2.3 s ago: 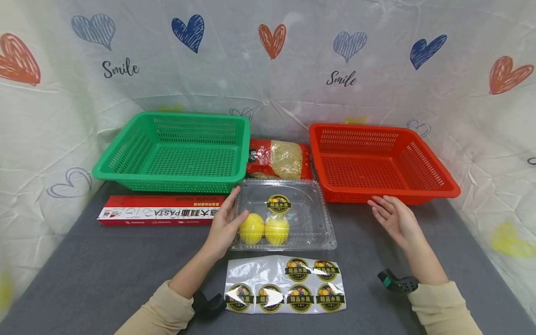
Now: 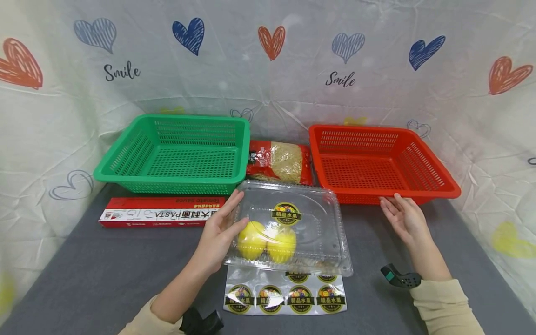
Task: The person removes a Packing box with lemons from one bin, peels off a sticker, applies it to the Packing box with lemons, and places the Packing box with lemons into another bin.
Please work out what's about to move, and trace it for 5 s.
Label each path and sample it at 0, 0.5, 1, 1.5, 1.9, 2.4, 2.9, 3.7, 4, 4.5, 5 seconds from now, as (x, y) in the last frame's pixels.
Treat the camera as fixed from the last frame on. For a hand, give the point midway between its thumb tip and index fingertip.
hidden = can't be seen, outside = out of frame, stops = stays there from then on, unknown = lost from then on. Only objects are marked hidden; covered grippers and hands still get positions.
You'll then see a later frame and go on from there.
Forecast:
clear plastic box with lemons: (287, 227) (292, 223) (303, 205) (310, 187) (316, 180) (326, 166) (337, 164) (352, 158) (354, 157) (365, 155) (372, 158)
left hand: (243, 206) (247, 198) (257, 181) (266, 165) (270, 158) (280, 144) (293, 141) (309, 139) (312, 138) (324, 137) (334, 136)

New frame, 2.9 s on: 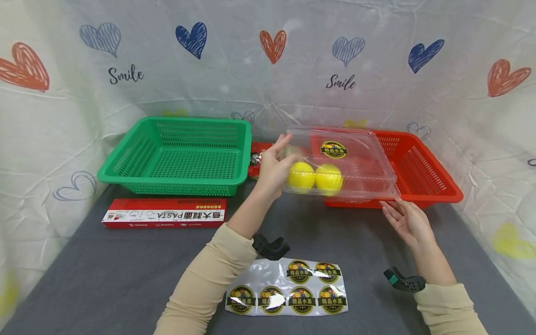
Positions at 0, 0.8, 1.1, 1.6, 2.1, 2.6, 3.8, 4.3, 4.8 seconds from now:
clear plastic box with lemons: (338, 166) (352, 160) (354, 159) (365, 157) (372, 159) (370, 164) (364, 169) stops
left hand: (294, 143) (310, 141) (313, 140) (324, 139) (334, 138) (339, 144) (341, 151) (349, 157) (346, 162)

